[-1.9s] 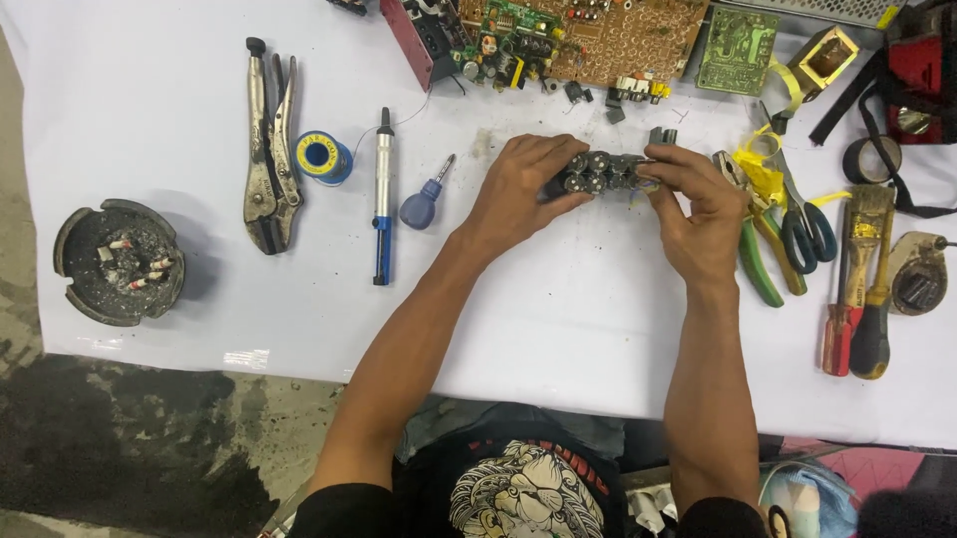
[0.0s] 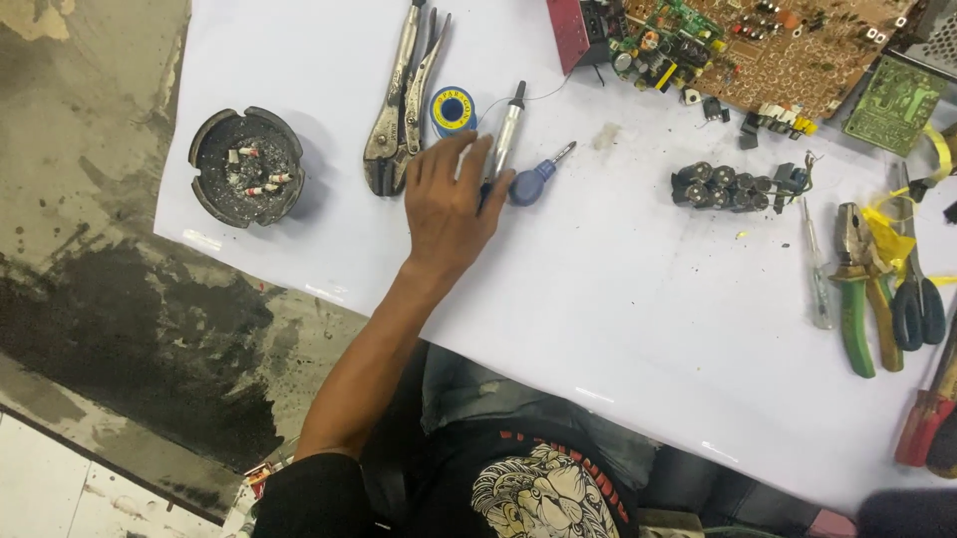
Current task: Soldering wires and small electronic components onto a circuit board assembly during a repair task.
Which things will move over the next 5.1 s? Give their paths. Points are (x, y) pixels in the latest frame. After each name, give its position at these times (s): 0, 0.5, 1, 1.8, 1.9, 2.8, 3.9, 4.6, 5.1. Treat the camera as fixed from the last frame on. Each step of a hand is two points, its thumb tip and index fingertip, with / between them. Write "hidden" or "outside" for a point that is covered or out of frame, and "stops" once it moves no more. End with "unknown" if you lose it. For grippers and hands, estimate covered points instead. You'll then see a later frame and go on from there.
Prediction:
blue and yellow solder wire spool: (453, 114) (453, 114) (482, 148) (617, 254) (618, 254) (587, 153) (602, 128) stops
orange soldering iron: hidden hidden hidden (844, 324) (837, 330) (928, 412) (824, 333) (771, 298) (851, 282)
left hand: (510, 171)/(489, 139) (480, 127)/(434, 89) (496, 160)/(480, 107) (617, 269)/(640, 222) (615, 267)/(639, 220) (585, 167)/(596, 122) (610, 165)/(605, 120) (691, 269)/(701, 258) (683, 241)/(692, 239)

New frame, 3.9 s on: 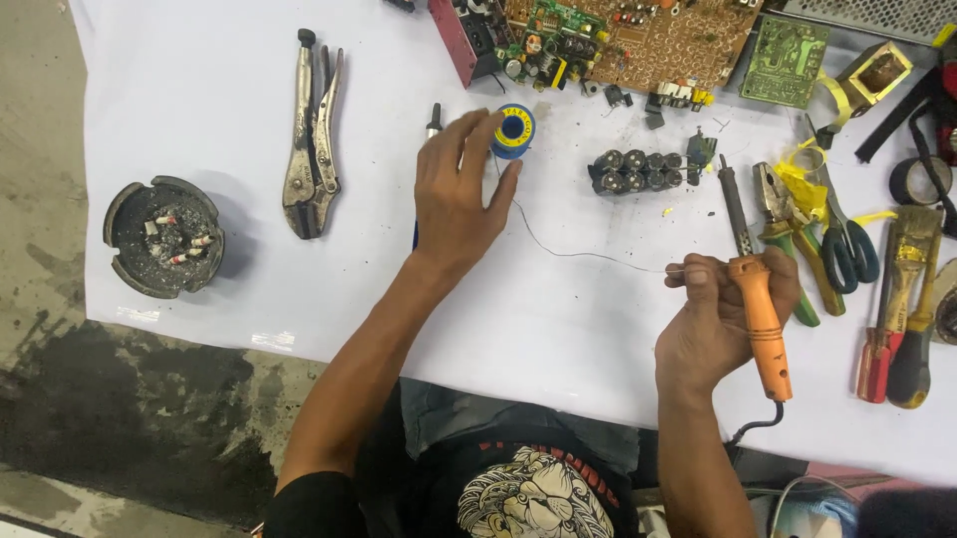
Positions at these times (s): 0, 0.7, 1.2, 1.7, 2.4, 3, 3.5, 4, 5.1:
orange soldering iron: (754, 291) (701, 266) (767, 238) (737, 183) (734, 188) (676, 236) (681, 230) (724, 231) (717, 273)
left hand: (523, 166)/(506, 125) (616, 253)/(623, 241) (607, 227)/(614, 224) (599, 213)/(603, 207) (591, 208)/(595, 201) (599, 216)/(606, 212) (599, 218)/(607, 214) (585, 204)/(592, 199) (591, 196)/(586, 195)
right hand: (698, 266)/(764, 258) (641, 248)/(698, 227) (693, 215)/(775, 196) (663, 186)/(740, 137) (669, 184)/(736, 143) (623, 220)/(662, 200) (627, 218)/(666, 193) (688, 217)/(719, 194) (705, 267)/(702, 233)

